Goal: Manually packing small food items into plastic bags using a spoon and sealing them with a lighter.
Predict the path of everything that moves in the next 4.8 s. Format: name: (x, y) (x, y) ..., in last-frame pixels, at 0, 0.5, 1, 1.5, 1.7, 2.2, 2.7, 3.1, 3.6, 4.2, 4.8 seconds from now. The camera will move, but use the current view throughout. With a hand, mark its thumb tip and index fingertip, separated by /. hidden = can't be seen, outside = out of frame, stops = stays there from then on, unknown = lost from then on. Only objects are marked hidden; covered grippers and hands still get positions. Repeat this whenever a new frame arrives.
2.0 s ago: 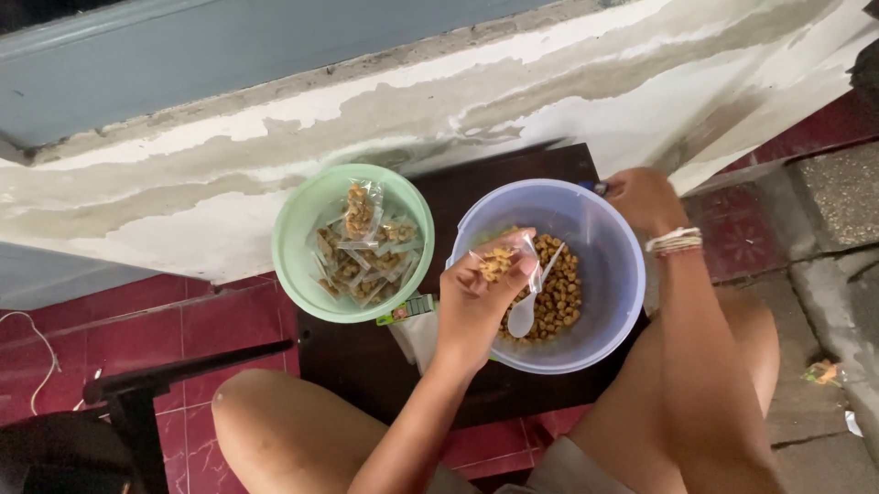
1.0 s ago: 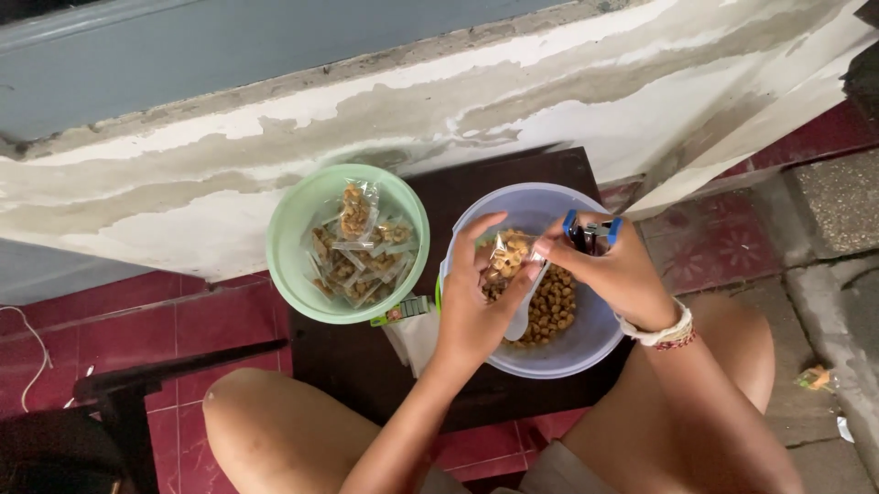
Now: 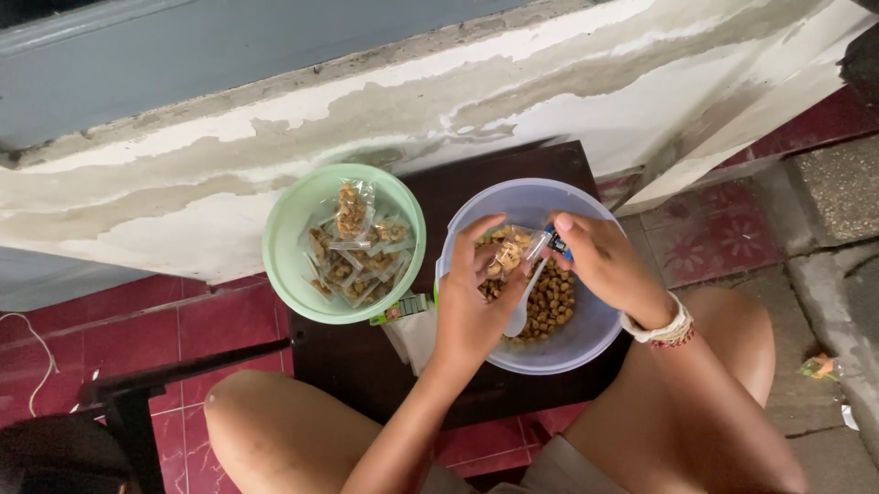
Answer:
small clear snack packet: (512, 251) (521, 261) (530, 262) (529, 240) (533, 238) (539, 246) (511, 233) (355, 212) (336, 226) stops
small blue metal stapler: (559, 244) (556, 266) (562, 263) (564, 245) (553, 264) (552, 268) (569, 243) (678, 183) (630, 199) hidden hidden
left hand: (528, 262)/(498, 208) (530, 274)/(521, 220) (541, 274)/(536, 230) (532, 266)/(520, 228) (532, 266)/(514, 230) (543, 272)/(527, 237) (516, 262)/(491, 222) (367, 234)/(351, 195) (414, 284)/(420, 295) (422, 332)/(421, 331) (419, 340)/(422, 347)
right hand: (564, 211)/(535, 241) (549, 227)/(533, 257) (546, 223)/(540, 255) (564, 206)/(541, 237) (545, 224)/(530, 255) (543, 237)/(540, 256) (578, 206)/(545, 240) (711, 115)/(687, 154) (617, 158)/(620, 157) (574, 208)/(587, 199) (571, 193)/(591, 186)

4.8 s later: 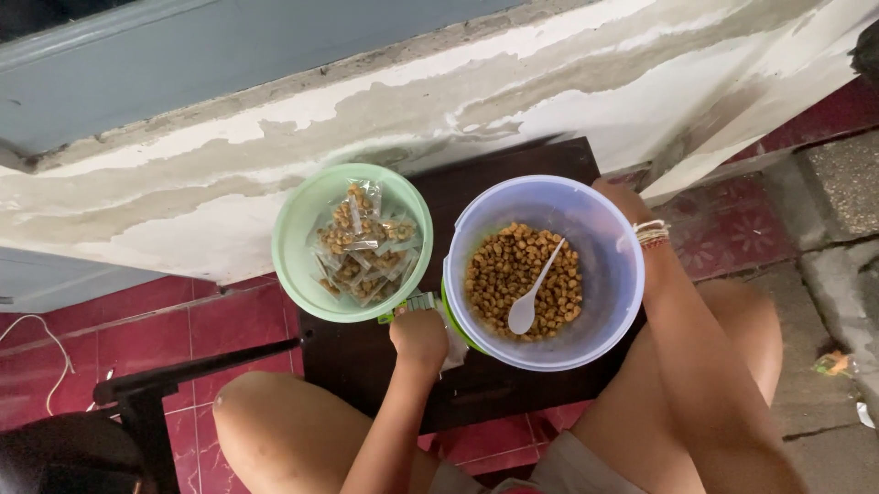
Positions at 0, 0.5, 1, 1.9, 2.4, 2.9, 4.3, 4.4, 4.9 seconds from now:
small clear plastic bag: hidden (393, 309) (498, 238) (519, 255) (519, 252) (516, 253) stops
white plastic spoon: (529, 296) (529, 296) (513, 298) (525, 301) (527, 285) (529, 266) (530, 273) (529, 265) (530, 299)
left hand: (427, 338)/(431, 345) (398, 330)/(380, 342) (511, 261)/(471, 199) (524, 267)/(513, 243) (528, 264)/(515, 240) (520, 262)/(510, 238) (522, 260)/(504, 235) stops
right hand: (579, 189)/(598, 182) (572, 205)/(566, 195) (549, 320)/(525, 297) (546, 300)/(556, 307) (529, 265)/(528, 255) (544, 263)/(543, 257) (548, 258)/(554, 265) (544, 264)/(545, 258) (545, 270)/(551, 279)

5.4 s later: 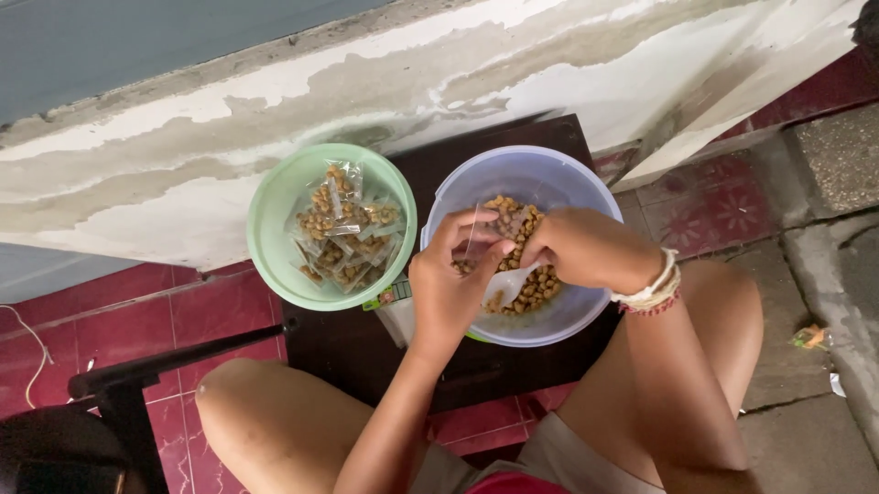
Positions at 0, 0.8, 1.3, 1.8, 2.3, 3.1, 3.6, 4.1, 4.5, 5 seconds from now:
white plastic spoon: (518, 277) (572, 182) (560, 191) (543, 194) (546, 209) (539, 228) (524, 236) (603, 189) (512, 255) (518, 289)
left hand: (511, 243)/(493, 219) (520, 248)/(498, 215) (518, 246)/(496, 213) (515, 249)/(490, 213) (516, 252)/(497, 216) (523, 255)/(505, 221) (523, 256)/(504, 219) (515, 249)/(498, 215) (507, 239)/(490, 207) (514, 242)/(494, 208)
right hand: (535, 254)/(529, 274) (651, 181)/(593, 173) (636, 198)/(582, 185) (632, 193)/(565, 185) (621, 195)/(568, 198) (613, 216)/(556, 218) (600, 224)/(540, 230) (668, 187)/(638, 184) (534, 246)/(527, 239) (525, 255)/(518, 254)

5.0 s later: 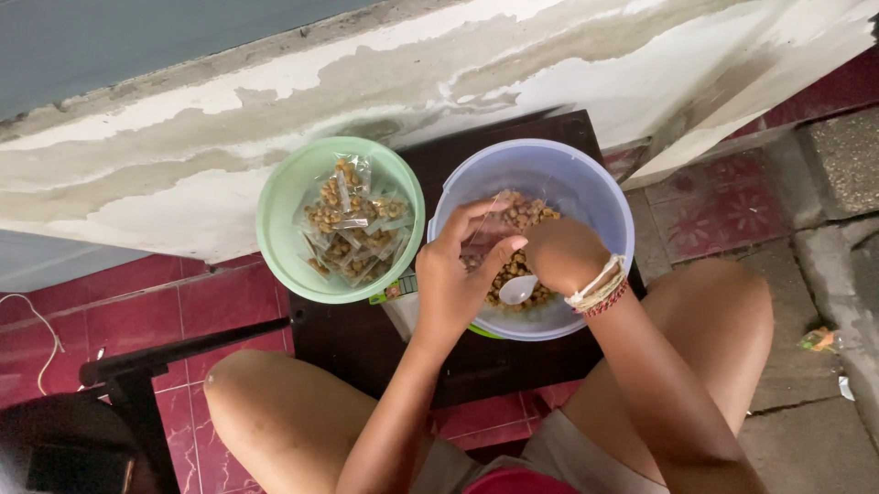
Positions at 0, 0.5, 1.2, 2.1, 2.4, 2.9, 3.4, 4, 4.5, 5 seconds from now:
small clear plastic bag: (505, 221) (507, 221) (502, 221) (504, 219) (505, 219) (509, 225) (509, 231) (512, 232) stops
white plastic spoon: (526, 285) (525, 269) (532, 284) (551, 226) (571, 201) (581, 170) (566, 180) (564, 192) (555, 210) (564, 183)
left hand: (525, 238)/(505, 203) (523, 240)/(504, 206) (525, 236)/(506, 204) (497, 227)/(489, 196) (500, 225)/(497, 196) (515, 234)/(500, 199) (510, 233)/(499, 198) (512, 234)/(500, 199) (519, 238)/(512, 205) (511, 235)/(501, 200)
right hand: (534, 252)/(526, 251) (528, 254)/(520, 259) (550, 263)/(542, 277) (612, 209)/(564, 215) (649, 194)/(591, 191) (682, 177)/(615, 161) (667, 184)/(599, 175) (686, 193)/(609, 187) (660, 200)/(588, 197) (660, 184)/(604, 170)

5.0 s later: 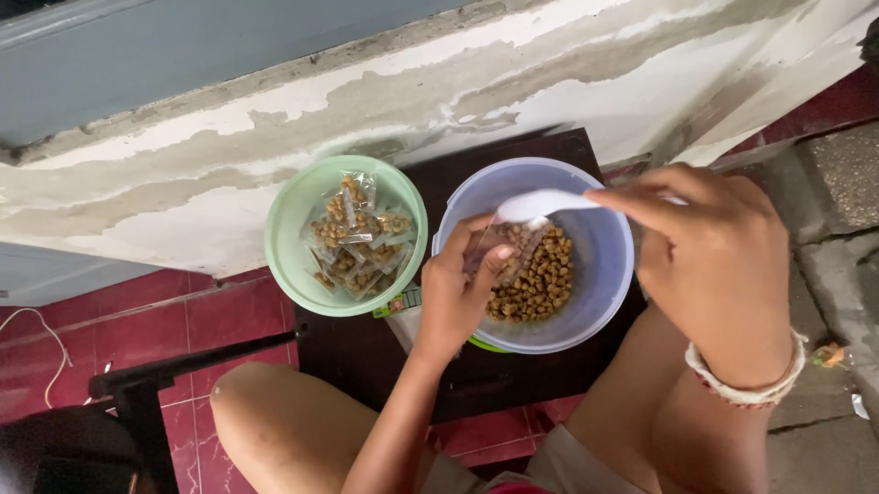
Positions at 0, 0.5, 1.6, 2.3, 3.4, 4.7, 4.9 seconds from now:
white plastic spoon: (556, 200) (531, 252) (511, 271) (513, 280) (526, 280) (558, 191) (573, 168)
right hand: (648, 201)/(593, 188) (552, 244)/(556, 260) (529, 270)/(540, 285) (534, 271)/(546, 290) (581, 259)/(561, 273) (656, 214)/(605, 190) (682, 205)/(620, 175)

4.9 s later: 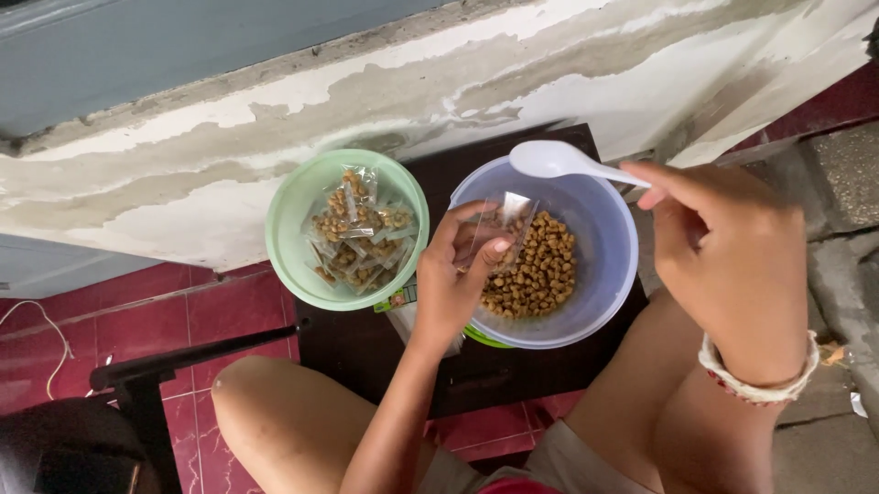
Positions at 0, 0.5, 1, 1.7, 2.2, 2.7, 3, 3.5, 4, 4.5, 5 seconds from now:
small clear plastic bag: (508, 232) (504, 231) (505, 233) (505, 232) (509, 231) (508, 234) (505, 232) (489, 238) (508, 229) (516, 235) (514, 242)
white plastic spoon: (578, 163) hidden hidden (539, 210) (575, 175) (565, 183) (561, 178) (509, 271) hidden hidden hidden
left hand: (505, 242)/(494, 206) (483, 231)/(499, 215) (499, 237)/(498, 210) (504, 243)/(497, 212) (503, 242)/(495, 211) (503, 242)/(495, 210) (501, 242)/(493, 210) (499, 236)/(488, 202) (515, 246)/(500, 211) stops
right hand: (688, 202)/(626, 170) (546, 251)/(545, 260) (517, 235)/(530, 259) (597, 198)/(577, 208) (669, 179)/(643, 175) (659, 180)/(639, 179) (648, 178)/(637, 171) (524, 253)/(517, 248) (519, 245)/(519, 235) (524, 247)/(527, 230) (525, 244)/(524, 228)

